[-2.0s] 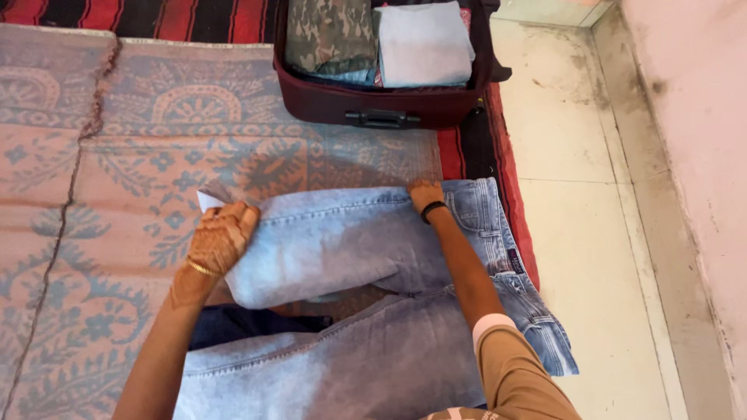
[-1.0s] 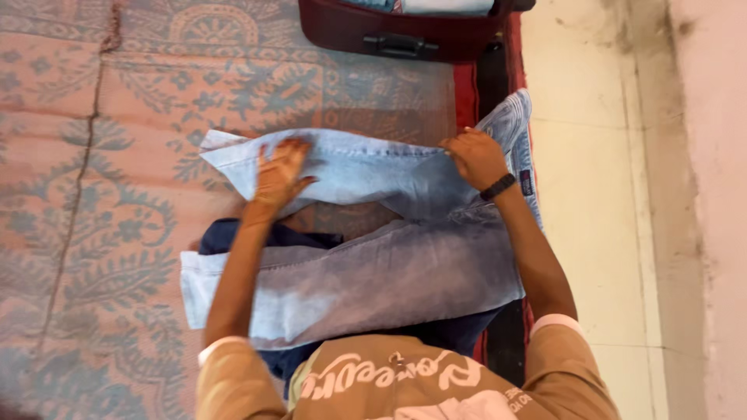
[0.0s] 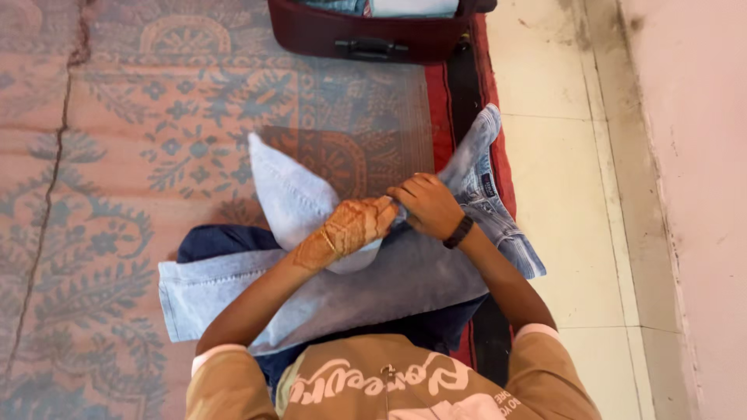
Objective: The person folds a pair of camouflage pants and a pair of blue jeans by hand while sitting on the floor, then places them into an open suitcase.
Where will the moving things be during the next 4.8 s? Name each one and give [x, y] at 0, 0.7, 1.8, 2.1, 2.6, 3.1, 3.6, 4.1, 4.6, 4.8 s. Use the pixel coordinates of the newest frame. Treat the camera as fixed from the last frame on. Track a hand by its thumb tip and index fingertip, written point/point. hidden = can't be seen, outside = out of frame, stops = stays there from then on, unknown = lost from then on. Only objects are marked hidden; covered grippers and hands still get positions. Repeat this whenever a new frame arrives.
light blue jeans: [385, 251] [370, 227] [362, 209] [360, 222] [356, 198] [367, 188] [356, 188] [348, 178] [367, 180] [368, 182]
left hand: [388, 223]/[385, 213] [287, 163]/[270, 133] [52, 161]/[28, 154] [11, 210]/outside [2, 198]/outside [110, 176]/[79, 164] [172, 273]/[170, 267] [176, 243]/[169, 221] [198, 172]/[184, 151] [231, 154]/[219, 130]
right hand: [408, 212]/[390, 192] [458, 194]/[457, 176] [469, 162]/[462, 149] [457, 149]/[449, 136] [450, 129]/[445, 117] [405, 96]/[411, 71] [439, 144]/[455, 135] [424, 104]/[437, 102] [479, 115]/[489, 115] [472, 131]/[484, 131]

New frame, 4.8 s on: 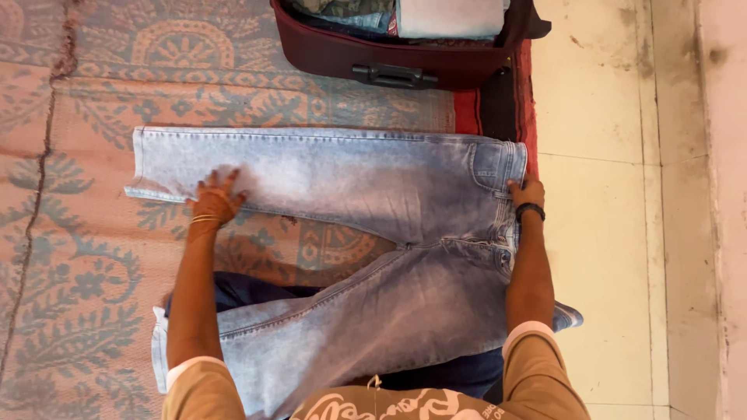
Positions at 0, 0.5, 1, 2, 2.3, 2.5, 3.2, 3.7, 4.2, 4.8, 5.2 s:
light blue jeans: [391, 224] [392, 228] [392, 225] [378, 262] [379, 267] [373, 265] [349, 216] [346, 177] [331, 191] [355, 194] [344, 209]
left hand: [248, 195]/[236, 170] [227, 228]/[209, 206] [202, 393]/[220, 392] [126, 362]/[107, 359] [135, 355]/[101, 362] [128, 357]/[104, 362] [89, 195]/[58, 201] [216, 150]/[190, 158] [224, 191]/[211, 204] [241, 213]/[223, 210] [234, 227]/[218, 232]
right hand: [509, 179]/[522, 178] [515, 217]/[528, 197] [556, 294]/[559, 289] [568, 330]/[566, 320] [565, 334]/[559, 326] [577, 334]/[565, 323] [579, 217]/[583, 216] [524, 162]/[538, 153] [512, 225]/[526, 230] [561, 219]/[569, 217] [484, 235]/[509, 220]

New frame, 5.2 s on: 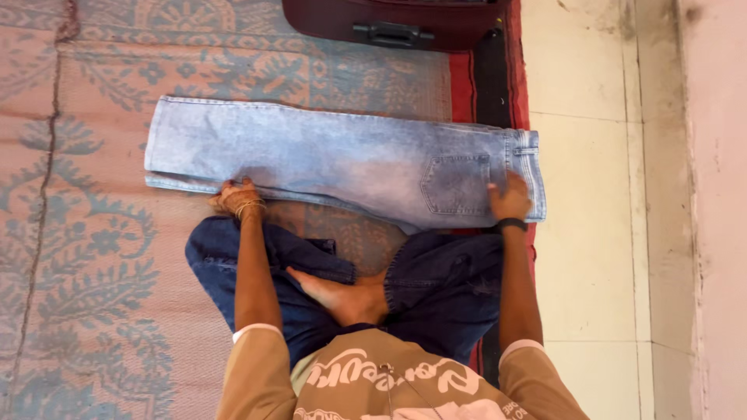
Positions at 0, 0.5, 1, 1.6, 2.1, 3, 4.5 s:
left hand: [245, 175]/[229, 180] [212, 147]/[182, 154] [184, 154]/[160, 147] [334, 201]/[322, 168] [360, 222]/[368, 200] [410, 212]/[402, 198] [358, 185]/[349, 156]
right hand: [486, 179]/[509, 165] [401, 192]/[414, 168] [399, 192]/[409, 168] [417, 183]/[428, 158] [422, 233]/[422, 229] [419, 197]/[420, 193] [407, 196]/[411, 174]

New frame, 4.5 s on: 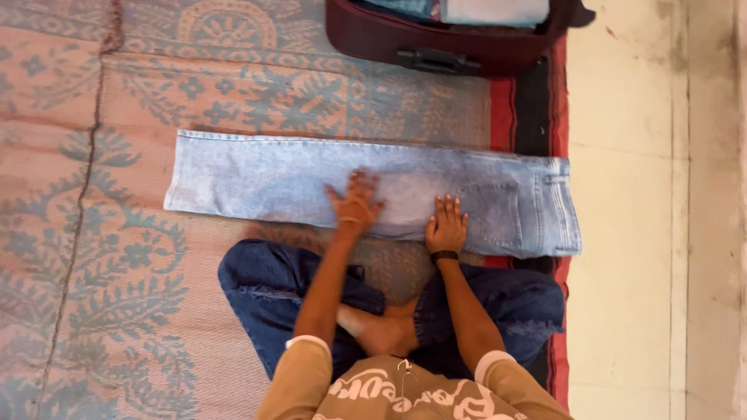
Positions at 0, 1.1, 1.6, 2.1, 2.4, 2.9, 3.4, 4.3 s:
light blue jeans: [379, 190] [379, 187] [373, 180] [374, 180] [405, 165] [471, 184] [467, 180] [399, 180]
left hand: [383, 203]/[376, 174] [268, 175]/[244, 152] [207, 179]/[191, 201] [221, 157]/[198, 166] [371, 136]/[353, 127] [508, 207]/[501, 177] [402, 187]/[390, 180] [324, 200]/[317, 191]
right hand: [433, 218]/[439, 196] [436, 215]/[441, 193] [437, 210]/[442, 188] [433, 210]/[439, 189] [422, 205]/[431, 182] [421, 202]/[430, 186] [423, 201]/[427, 191] [360, 226]/[367, 215]

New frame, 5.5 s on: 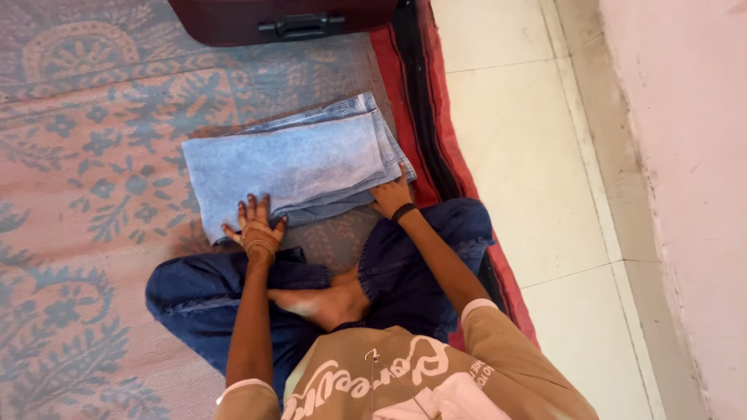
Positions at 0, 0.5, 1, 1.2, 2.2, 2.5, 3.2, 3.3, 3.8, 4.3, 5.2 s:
light blue jeans: [298, 167] [298, 169] [300, 175] [303, 177] [287, 175] [289, 174] [294, 174] [304, 163] [311, 135] [307, 126] [307, 126]
left hand: [287, 219]/[267, 195] [291, 218]/[249, 180] [299, 216]/[281, 185] [302, 217]/[285, 187] [337, 166]/[329, 142] [242, 178]/[216, 154] [221, 177]/[189, 179] [226, 160]/[195, 158] [197, 167]/[156, 143] [157, 299]/[132, 294] [274, 315]/[264, 294]
right hand: [369, 205]/[368, 183] [346, 151]/[353, 139] [386, 170]/[411, 156] [334, 179]/[338, 157] [329, 161]/[330, 132] [324, 158]/[332, 131] [328, 229]/[325, 186] [329, 215]/[323, 176] [347, 164]/[350, 136] [484, 121]/[489, 94] [369, 94]/[358, 44]

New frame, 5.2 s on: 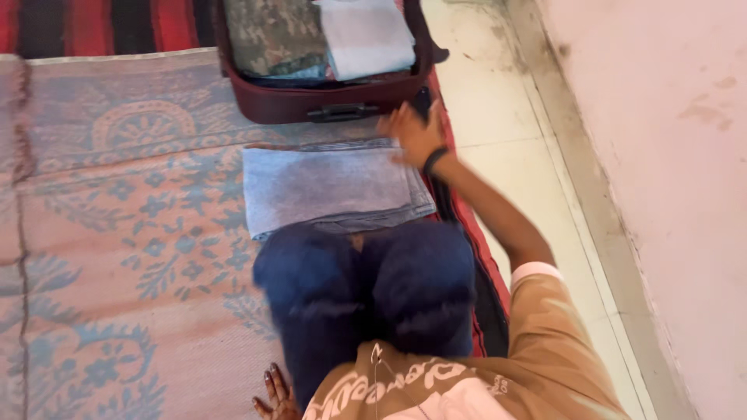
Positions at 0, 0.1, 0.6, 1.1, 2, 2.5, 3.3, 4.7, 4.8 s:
light blue jeans: [335, 189] [335, 189] [325, 189] [333, 172] stops
left hand: [293, 378]/[285, 355] [290, 383]/[285, 357] [184, 313]/[166, 301] [261, 192]/[236, 187] [309, 207]/[298, 183] [334, 194]/[331, 173] [292, 166]/[268, 143] [313, 227]/[290, 209] [317, 239]/[296, 226]
right hand: [392, 160]/[384, 118] [399, 129]/[397, 84] [382, 182]/[403, 156] [406, 137]/[419, 125] [320, 193]/[318, 170] [369, 163]/[377, 139] [371, 162]/[379, 139] [332, 222]/[325, 198] [331, 212]/[325, 196]

